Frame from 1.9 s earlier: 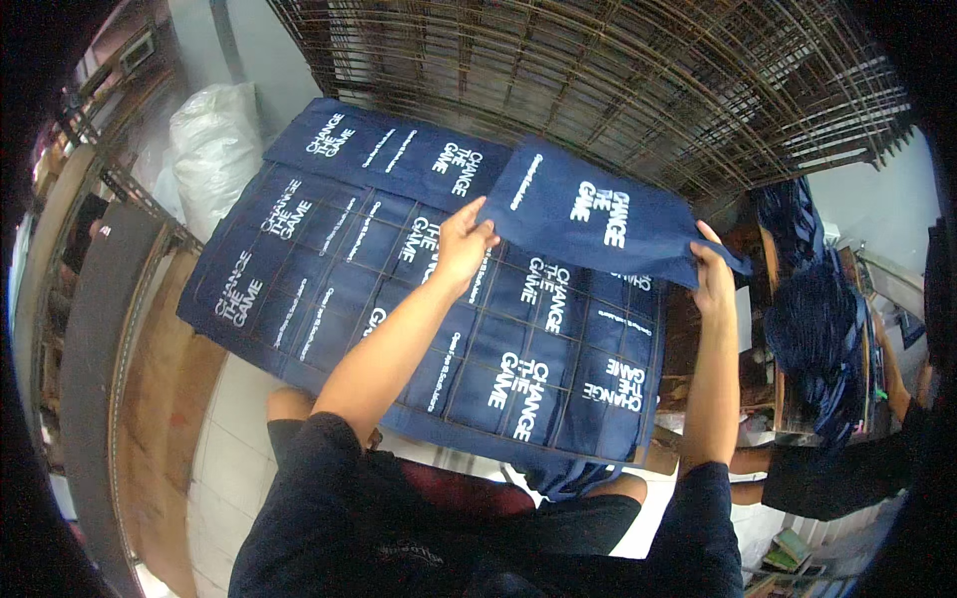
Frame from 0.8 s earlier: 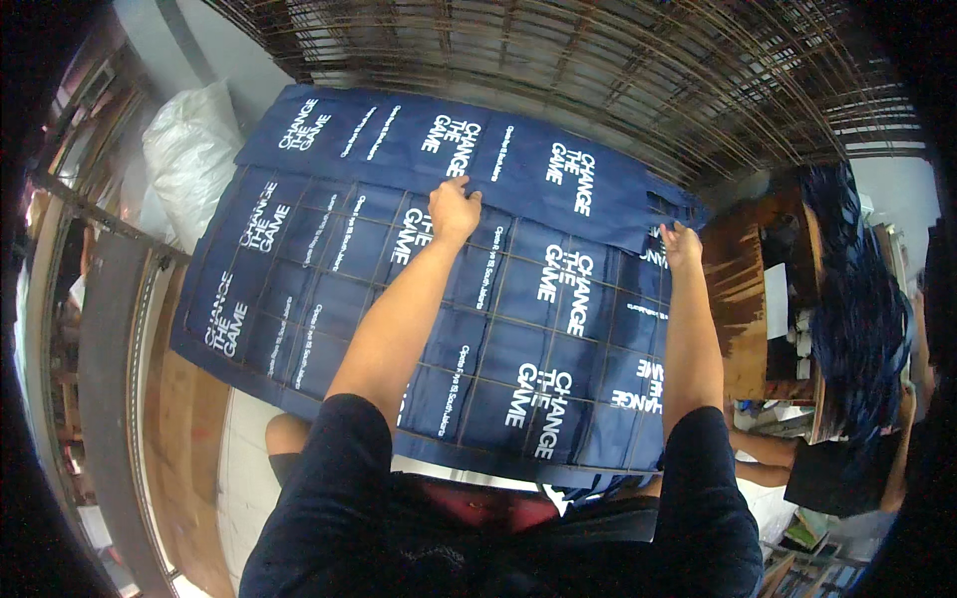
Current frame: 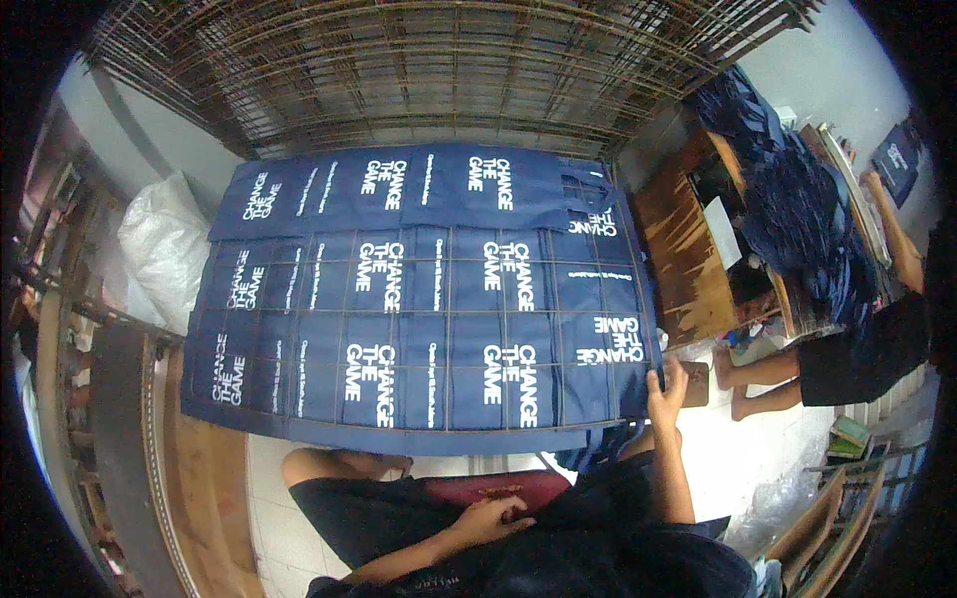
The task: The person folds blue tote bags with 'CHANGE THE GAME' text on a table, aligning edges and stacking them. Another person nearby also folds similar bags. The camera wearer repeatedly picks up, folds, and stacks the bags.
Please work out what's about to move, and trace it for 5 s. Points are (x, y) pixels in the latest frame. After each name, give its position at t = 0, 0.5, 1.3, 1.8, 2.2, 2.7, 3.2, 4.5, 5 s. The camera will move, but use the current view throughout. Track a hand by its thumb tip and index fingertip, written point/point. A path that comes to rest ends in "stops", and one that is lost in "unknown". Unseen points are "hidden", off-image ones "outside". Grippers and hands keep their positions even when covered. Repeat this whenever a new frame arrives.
navy printed tote bag: hidden hidden hidden (859, 247) (910, 238) hidden (654, 458) (206, 230) (247, 278)
left hand: (531, 523)/(522, 507) (519, 512)/(503, 509) (509, 506)/(495, 505) (502, 498)/(488, 500) (514, 508)/(501, 504) (679, 376)/(618, 177) (611, 392)/(633, 344) (151, 387)/(152, 395) (304, 379)/(263, 377)
right hand: (653, 374)/(671, 358) (634, 374)/(664, 356) (727, 365)/(739, 344) (881, 281)/(846, 261) (909, 231)/(904, 224) unknown

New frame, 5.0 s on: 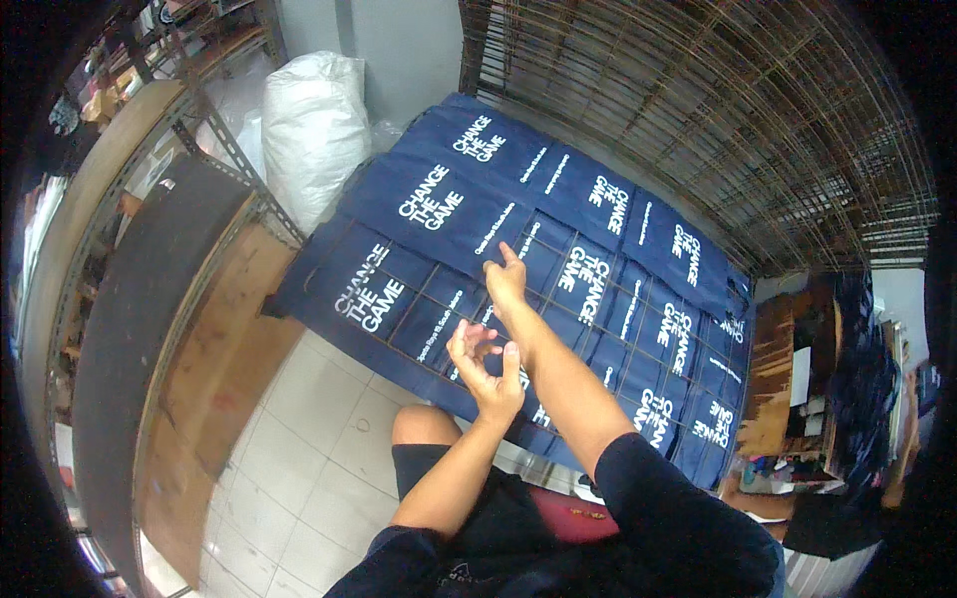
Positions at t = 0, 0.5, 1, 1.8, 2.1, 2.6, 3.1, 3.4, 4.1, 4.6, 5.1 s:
navy printed tote bag: hidden hidden hidden hidden hidden (897, 451) (883, 484) (833, 496) (724, 309) (579, 279) (579, 274)
left hand: (510, 346)/(462, 321) (517, 343)/(477, 314) (520, 345)/(483, 314) (599, 510)/(604, 492) (573, 526)/(568, 512) (586, 524)/(581, 513) (790, 443)/(788, 459) (734, 417)/(719, 398) (665, 267)/(660, 223) (502, 276)/(490, 255) (495, 271)/(482, 252)
right hand: (487, 266)/(501, 246) (493, 262)/(508, 242) (530, 270)/(550, 250) (812, 458)/(825, 457) (873, 480)/(864, 465) (896, 451)/(898, 443) unknown

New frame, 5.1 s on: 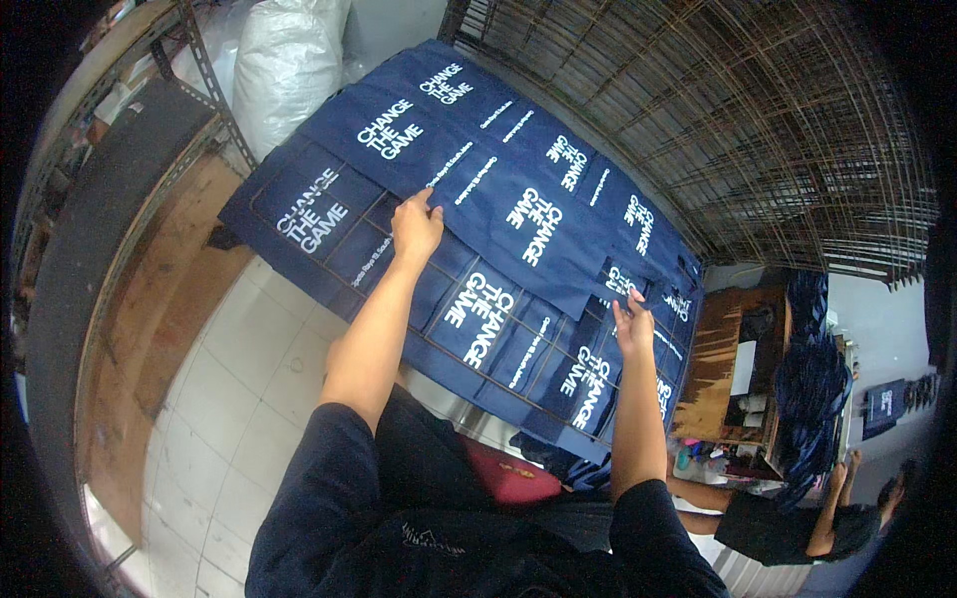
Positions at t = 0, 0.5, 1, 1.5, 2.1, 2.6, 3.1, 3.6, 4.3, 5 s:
navy printed tote bag: hidden hidden hidden hidden hidden (868, 479) (868, 479) (855, 464) (769, 527) (682, 299)
left hand: (438, 208)/(428, 189) (435, 212)/(424, 194) (432, 214)/(420, 195) (427, 215)/(415, 196) (534, 397)/(517, 389) (499, 478)/(482, 470) (494, 474)/(477, 463) (532, 493)/(523, 478) (586, 475)/(626, 533) (566, 307)/(569, 266)
right hand: (629, 299)/(632, 291) (625, 306)/(632, 300) (618, 318)/(635, 320) (618, 318)/(631, 317) (692, 412)/(705, 402) (792, 466)/(794, 460) (822, 487)/(809, 459) (849, 470)/(851, 463) (788, 523)/(812, 467) (708, 364)/(717, 353)

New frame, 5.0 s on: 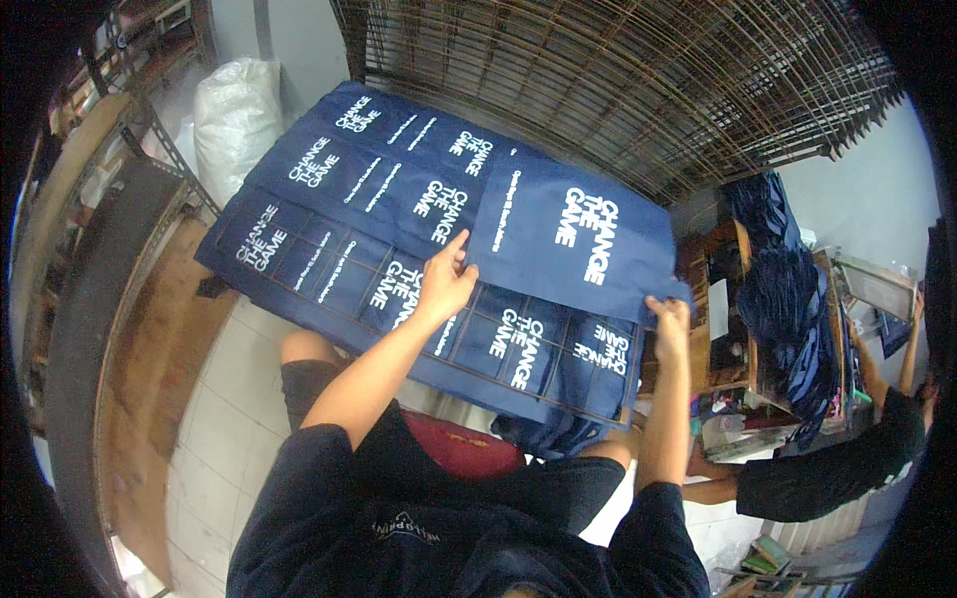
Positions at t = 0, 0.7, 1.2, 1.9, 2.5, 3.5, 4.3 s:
navy printed tote bag: (576, 235) (528, 252) stops
left hand: (470, 272)/(465, 235) (445, 262)/(441, 249) (440, 261)/(435, 247) (483, 458)/(487, 432) (474, 455)/(459, 449) (472, 445)/(455, 447) (466, 439)/(450, 442)
right hand: (648, 302)/(660, 290) (585, 307)/(603, 305) (586, 304)/(607, 305) (646, 414)/(668, 413) (610, 438)/(624, 432) (612, 434)/(620, 433) (819, 401)/(808, 397)

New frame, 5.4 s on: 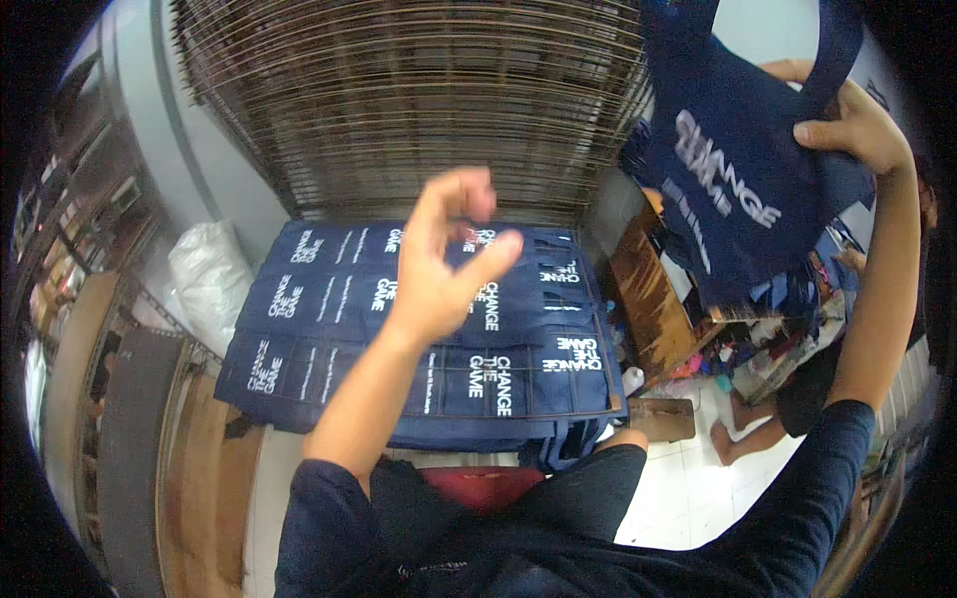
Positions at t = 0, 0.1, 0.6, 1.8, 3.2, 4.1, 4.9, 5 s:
navy printed tote bag: (733, 164) (670, 197) (486, 304) (231, 340) (265, 364) stops
left hand: (514, 261)/(484, 201) (499, 197)/(445, 114) (413, 215)/(442, 237) (173, 361)/(177, 356) (227, 399)/(218, 391) (312, 494)/(301, 483) (491, 497)/(481, 488) (487, 497)/(478, 488)
right hand: (796, 139)/(762, 70) (780, 164)/(728, 93) (636, 203)/(637, 176) (293, 384)/(291, 359) (320, 404)/(319, 385) (591, 435)/(591, 428) (649, 405)/(650, 404) (729, 356)/(718, 351)

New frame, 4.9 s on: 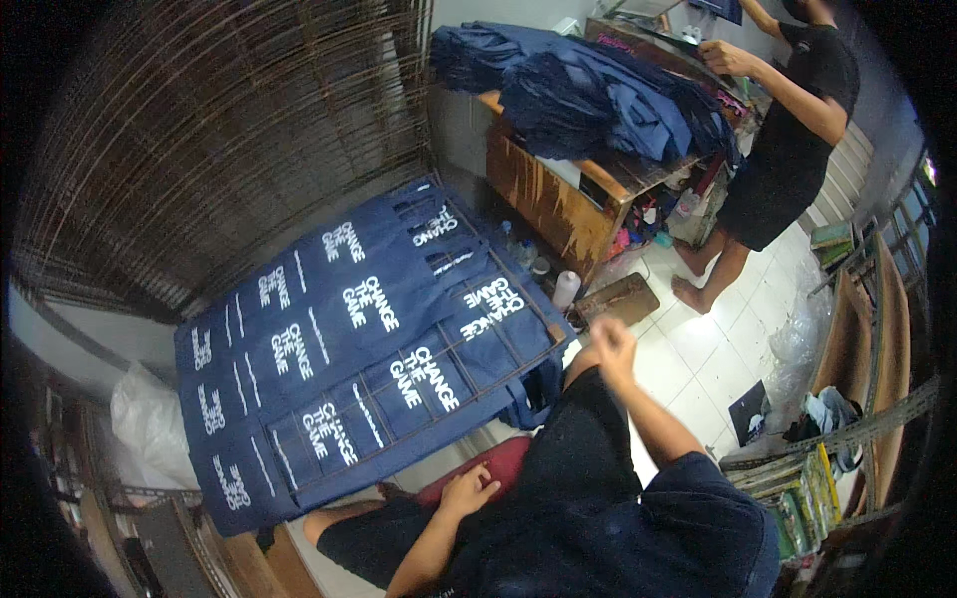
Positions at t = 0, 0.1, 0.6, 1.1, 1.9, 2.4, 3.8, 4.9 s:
navy printed tote bag: (658, 33) (658, 33) (638, 69) outside (272, 435) (310, 441) (323, 438) (321, 435)
left hand: (500, 483)/(487, 478) (497, 484)/(484, 479) (496, 480)/(485, 477) (513, 467)/(501, 465) (295, 507)/(294, 487) (296, 492)/(281, 485) (292, 500)/(270, 501) (485, 483)/(472, 479)
right hand: (605, 322)/(606, 319) (669, 234)/(653, 232) (684, 82)/(681, 78) outside (339, 379)/(323, 328) (397, 432)/(390, 381) (464, 369)/(479, 351) (599, 341)/(605, 331)

